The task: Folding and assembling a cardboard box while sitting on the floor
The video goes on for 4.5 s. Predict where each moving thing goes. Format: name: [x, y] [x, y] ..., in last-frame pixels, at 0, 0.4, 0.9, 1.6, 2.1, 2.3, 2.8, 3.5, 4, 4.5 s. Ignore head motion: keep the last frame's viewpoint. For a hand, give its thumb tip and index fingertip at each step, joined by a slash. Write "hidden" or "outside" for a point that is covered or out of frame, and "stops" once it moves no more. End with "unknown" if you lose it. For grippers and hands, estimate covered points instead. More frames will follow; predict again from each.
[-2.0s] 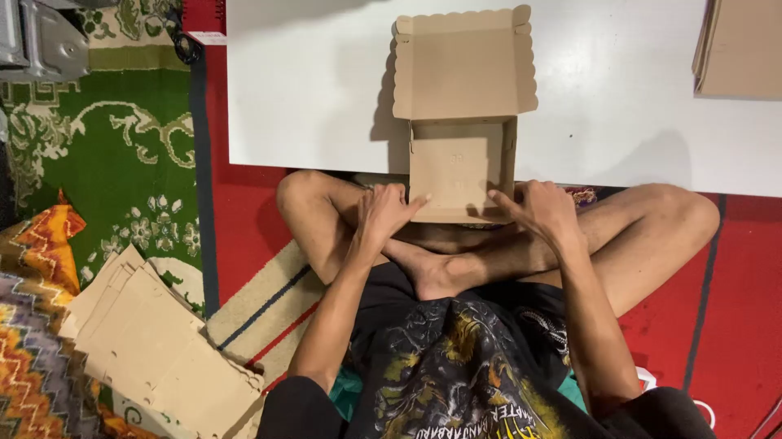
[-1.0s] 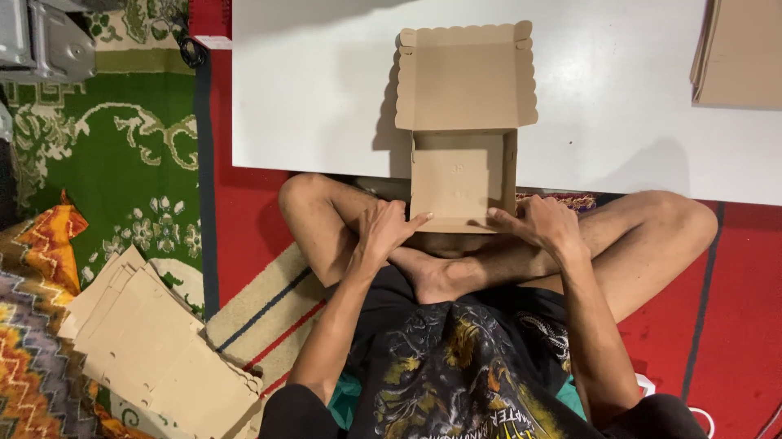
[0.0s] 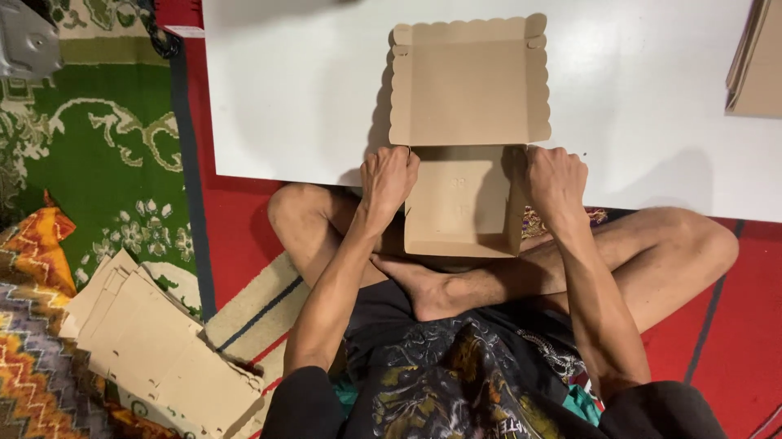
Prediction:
left hand: [408, 152]/[401, 175] [429, 168]/[390, 196] [425, 223]/[400, 243] [408, 224]/[395, 239] [402, 229]/[392, 246] [406, 228]/[396, 232] [404, 229]/[392, 254] [404, 222]/[392, 243] [408, 229]/[398, 248] [406, 222]/[399, 239]
right hand: [542, 159]/[537, 169] [509, 161]/[550, 202] [514, 232]/[531, 239] [509, 229]/[525, 233] [505, 232]/[516, 240] [502, 234]/[519, 234] [506, 227]/[519, 245] [502, 234]/[512, 238] [503, 234]/[512, 244] [509, 230]/[514, 235]

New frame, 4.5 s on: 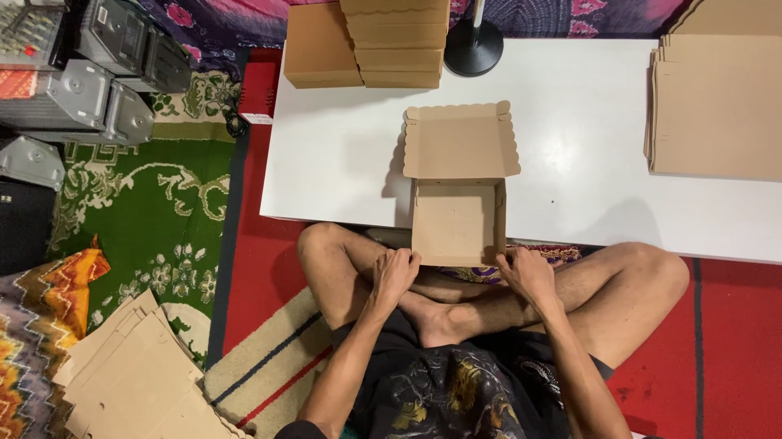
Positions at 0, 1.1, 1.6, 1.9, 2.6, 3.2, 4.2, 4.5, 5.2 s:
brown cardboard box with scalloped lid: [459, 182] [460, 168] [457, 166] [448, 165] [451, 170] [458, 167] [444, 171] [465, 170] [459, 175]
left hand: [413, 250]/[406, 268] [436, 250]/[416, 230] [438, 246]/[440, 245] [416, 248]/[417, 245] [417, 248]/[417, 247] [417, 243]/[418, 241] [469, 258]/[471, 255] [420, 252]/[421, 251] [433, 261]/[438, 258]
right hand: [499, 257]/[504, 266] [492, 238]/[507, 222] [465, 244]/[463, 236] [497, 247]/[493, 245] [488, 250]/[489, 245] [496, 249]/[492, 249] [483, 254]/[479, 252] [506, 252]/[504, 254] [488, 261]/[480, 258]

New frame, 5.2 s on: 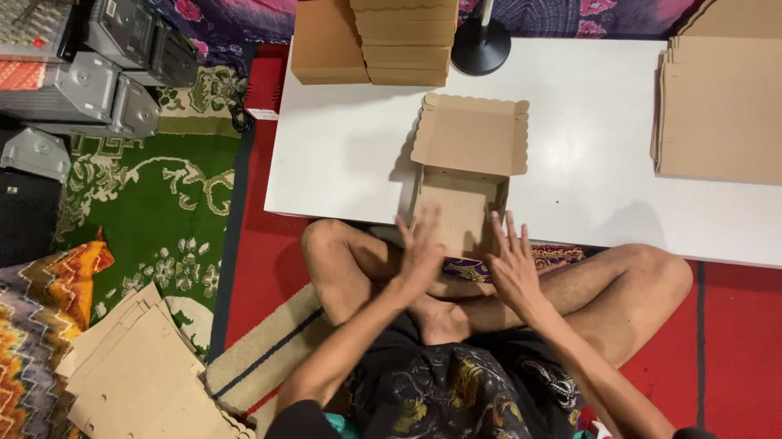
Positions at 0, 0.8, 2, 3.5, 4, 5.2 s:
brown cardboard box with scalloped lid: [466, 173] [484, 170] [463, 168] [472, 171] [471, 171] [479, 167]
left hand: [438, 258]/[442, 256] [438, 252]/[442, 251] [414, 248]/[418, 242] [422, 254]/[429, 249] [427, 244]/[432, 242] [432, 244]/[439, 215]
right hand: [493, 260]/[485, 257] [471, 253]/[470, 258] [508, 249]/[501, 249] [504, 255]/[504, 261] [495, 259]/[495, 260] [491, 252]/[488, 252]

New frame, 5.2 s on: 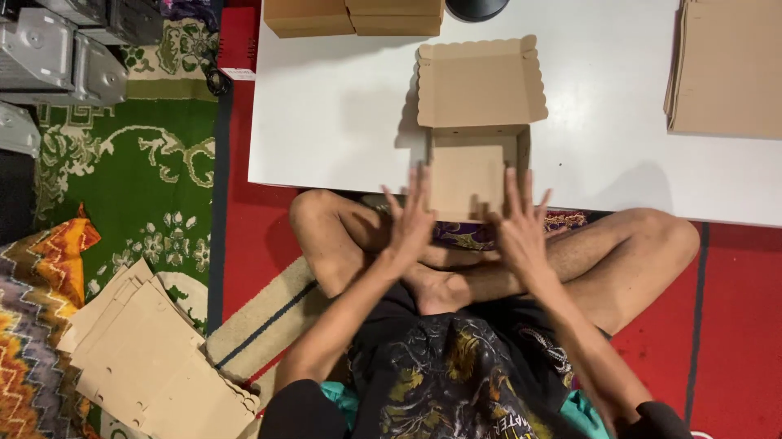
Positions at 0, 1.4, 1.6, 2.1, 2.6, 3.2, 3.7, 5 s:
brown cardboard box with scalloped lid: [480, 128] [464, 135] [466, 140] [468, 145] [471, 141] [468, 136] [472, 155] [468, 144]
left hand: [430, 213]/[437, 182] [417, 206]/[395, 222] [413, 215]/[400, 230] [417, 220]/[404, 238] [429, 211]/[404, 231] [425, 150]/[412, 165] [421, 161]/[416, 185] [432, 156]/[407, 163]
right hand: [491, 220]/[488, 220] [490, 216]/[514, 236] [507, 224]/[521, 234] [508, 231]/[523, 242] [502, 218]/[527, 242] [494, 145]/[520, 171] [533, 170]/[528, 187] [505, 157]/[524, 181]

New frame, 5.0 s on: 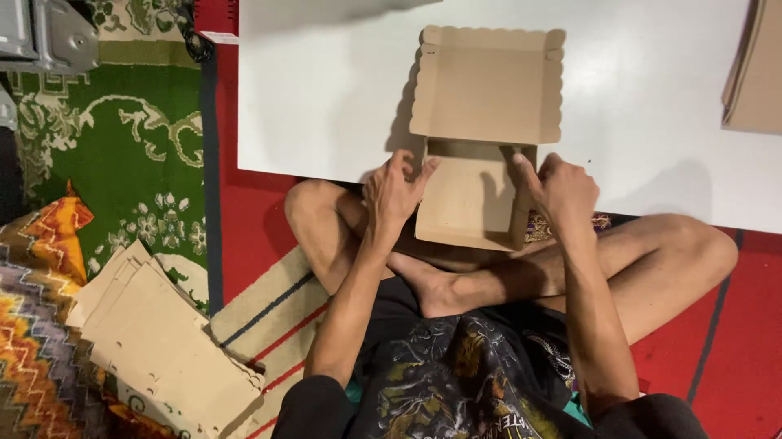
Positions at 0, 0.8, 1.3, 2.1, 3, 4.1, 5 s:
brown cardboard box with scalloped lid: [481, 140] [474, 129] [469, 133] [537, 154] [535, 148] [532, 148] [533, 159]
left hand: [438, 159]/[410, 160] [417, 207]/[407, 226] [424, 216]/[399, 198] [471, 203]/[464, 174] [430, 204]/[430, 198] [438, 202]/[432, 201] [429, 214]/[427, 209]
right hand: [523, 155]/[543, 180] [516, 220]/[530, 230] [547, 201]/[542, 191] [507, 213]/[505, 207] [509, 213]/[512, 209] [513, 214]/[516, 214] [511, 223]/[516, 217]

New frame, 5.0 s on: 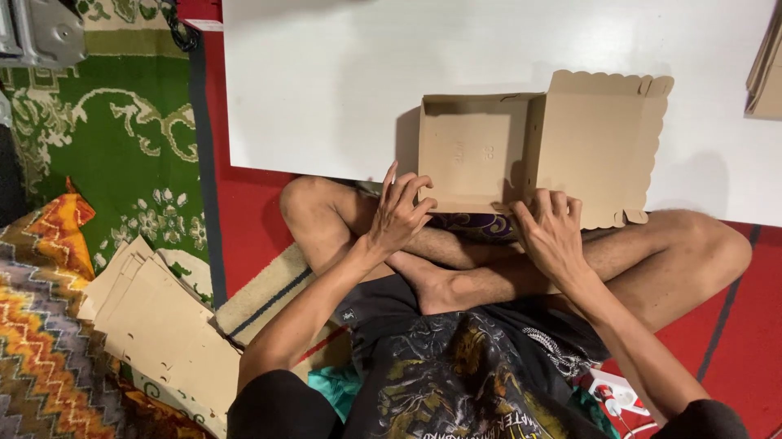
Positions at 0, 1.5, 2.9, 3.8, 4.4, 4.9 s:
brown cardboard box with scalloped lid: [539, 152] [536, 153] [541, 127] [547, 125] [536, 118] [522, 152]
left hand: [429, 209]/[427, 206] [457, 218]/[457, 205] [456, 177]/[465, 162] [447, 178]/[461, 167] [443, 181]/[454, 177] [430, 203]/[430, 202]
right hand: [516, 218]/[521, 212] [504, 218]/[504, 208] [477, 183]/[483, 158] [504, 186]/[486, 169] [512, 184]/[500, 175] [520, 214]/[511, 208]

